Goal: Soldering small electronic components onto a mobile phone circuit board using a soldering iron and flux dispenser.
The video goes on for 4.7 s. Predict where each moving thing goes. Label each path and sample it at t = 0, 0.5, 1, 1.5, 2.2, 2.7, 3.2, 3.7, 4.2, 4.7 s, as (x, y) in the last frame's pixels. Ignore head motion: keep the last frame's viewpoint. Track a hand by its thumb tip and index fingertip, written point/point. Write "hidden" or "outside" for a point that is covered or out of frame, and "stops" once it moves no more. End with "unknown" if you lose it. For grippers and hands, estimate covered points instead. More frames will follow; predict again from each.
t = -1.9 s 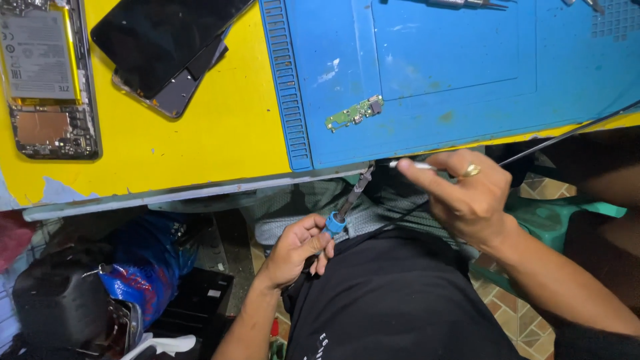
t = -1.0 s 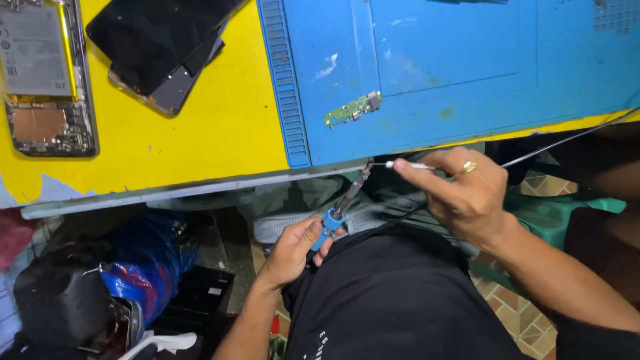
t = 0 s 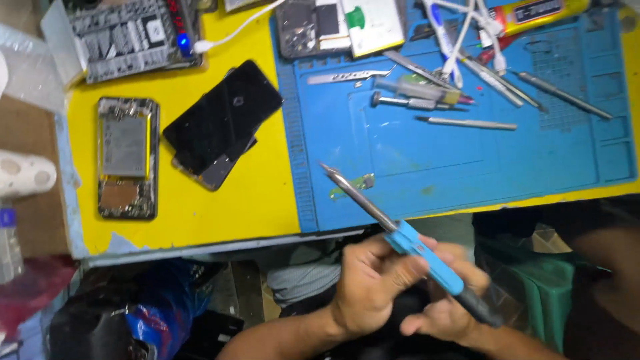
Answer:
blue-handled soldering iron: (406, 241) (518, 191) (514, 187) (512, 203) (504, 191) (511, 197) (511, 198) (507, 195) (504, 193) (501, 192)
flux syringe with pink tip: (425, 91) (425, 91) (425, 87) (315, 111) (355, 113) (357, 117) (358, 118) (362, 121) (364, 123) (349, 104)
left hand: (425, 262)/(431, 246) (405, 139)/(410, 126) (399, 89)/(399, 69) (317, 121)/(329, 100) (354, 66)/(359, 115) (357, 72)/(360, 119) (357, 73)/(360, 121) (363, 73)/(365, 124) (366, 74)/(365, 126) (335, 51)/(359, 96)
right hand: (408, 333)/(450, 261) (510, 211)/(532, 190) (510, 214)/(527, 190) (524, 213)/(504, 202) (519, 232)/(519, 196) (528, 239)/(531, 200) (531, 243)/(530, 200) (526, 239)/(525, 200) (523, 236)/(521, 197) (510, 227)/(515, 201)

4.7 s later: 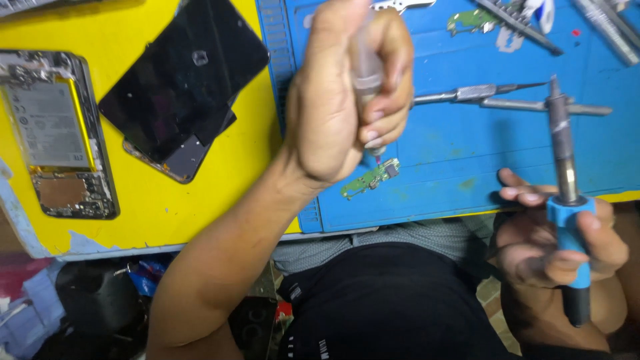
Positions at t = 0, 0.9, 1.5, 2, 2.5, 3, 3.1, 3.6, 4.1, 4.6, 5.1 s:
blue-handled soldering iron: (570, 206) outside (603, 225) (540, 243) (465, 257) (475, 251) (475, 254) (464, 253) stops
flux syringe with pink tip: (368, 85) (426, 63) stops
silver precision screwdriver: (473, 93) (473, 93) (466, 85) (324, 179) (283, 180) (315, 214) (321, 216) stops
left hand: outside/(388, 80) outside (415, 116)/(405, 108) (293, 204)/(278, 200) (288, 183)/(284, 173) (348, 207)/(338, 189) (354, 201)/(342, 192) (353, 198)/(343, 197) (355, 194)/(343, 197) (352, 194)/(344, 194) (348, 192)/(343, 194)
right hand: (574, 257)/(591, 222) outside (613, 249)/(625, 228) (557, 265)/(549, 235) (475, 276)/(455, 262) (489, 288)/(485, 243) (493, 295)/(485, 249) (476, 267)/(460, 261) stops

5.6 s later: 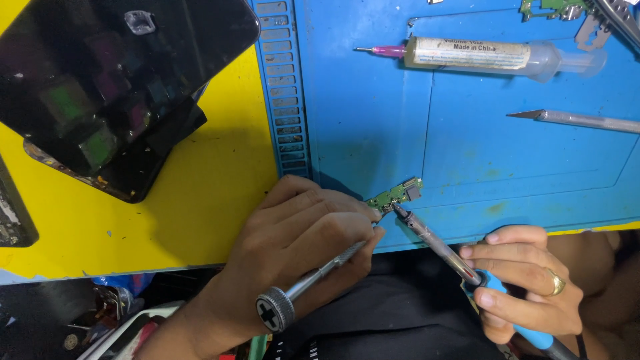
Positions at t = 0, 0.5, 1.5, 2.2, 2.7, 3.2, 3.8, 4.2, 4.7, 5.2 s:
left hand: (378, 241)/(367, 241) (376, 241)/(368, 241) (376, 238)/(367, 237) (373, 235)/(362, 236) (377, 232)/(360, 238) (377, 233)/(361, 236) (380, 224)/(360, 238) (380, 226)/(361, 238) stops

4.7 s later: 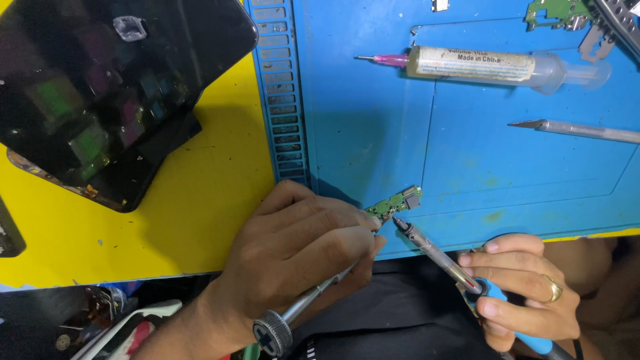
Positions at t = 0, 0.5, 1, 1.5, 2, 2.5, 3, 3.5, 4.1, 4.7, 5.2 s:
left hand: (380, 239)/(361, 252) (381, 244)/(363, 252) (381, 244)/(366, 249) (380, 248)/(366, 251) (379, 244)/(366, 252) (381, 241)/(362, 250) (381, 243)/(364, 251) (377, 244)/(366, 252) (377, 246)/(364, 252) (378, 253)/(372, 253) (378, 254)/(371, 252)

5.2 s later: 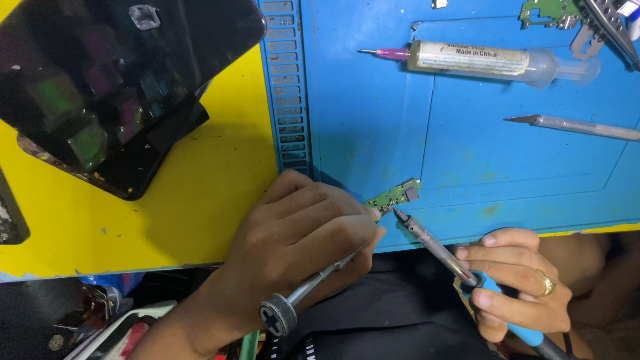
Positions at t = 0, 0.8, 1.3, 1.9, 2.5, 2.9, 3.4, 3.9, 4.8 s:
blue-handled soldering iron: (476, 285) (476, 286) (477, 286) (477, 286) (474, 284) (474, 283) (476, 285) (476, 285) (494, 288)
right hand: (497, 309)/(477, 294) (496, 309)/(478, 296) (497, 311)/(479, 297) (496, 308)/(479, 297) (493, 310)/(474, 295) (493, 307)/(475, 294) (496, 307)/(476, 295) (496, 310)/(475, 294) (519, 320)/(500, 297)

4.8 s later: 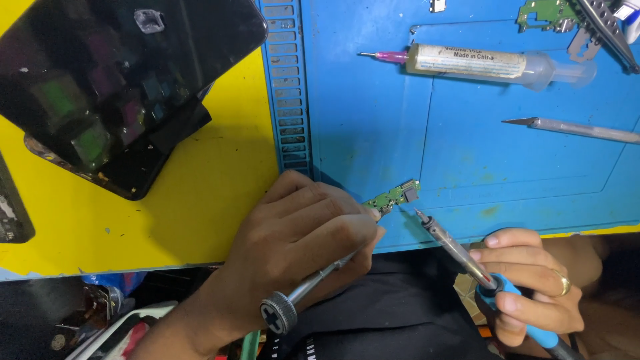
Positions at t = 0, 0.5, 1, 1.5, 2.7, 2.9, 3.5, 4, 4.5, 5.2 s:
blue-handled soldering iron: (494, 288) (538, 280) (474, 265) (494, 295) (478, 289) (478, 289) (478, 287) (478, 288) (481, 288) (635, 269)
silver precision screwdriver: (338, 263) (328, 264) (322, 295) (321, 283) (325, 267) (326, 265) (325, 268) (324, 266) (323, 265) (567, 18)
left hand: (382, 237)/(374, 236) (369, 242)/(363, 242) (365, 258)/(340, 270) (375, 249)/(356, 254) (373, 235)/(357, 243) (372, 240)/(358, 246) (367, 237)/(357, 250) (369, 244)/(360, 242) (364, 239)/(348, 256) (504, 71)/(492, 22)
right hand: (519, 320)/(500, 297) (498, 350)/(517, 306) (451, 339)/(437, 284) (506, 319)/(522, 303) (489, 313)/(473, 295) (490, 315)/(471, 294) (485, 312)/(468, 295) (487, 311)/(468, 294) (487, 311)/(471, 292) (637, 291)/outside

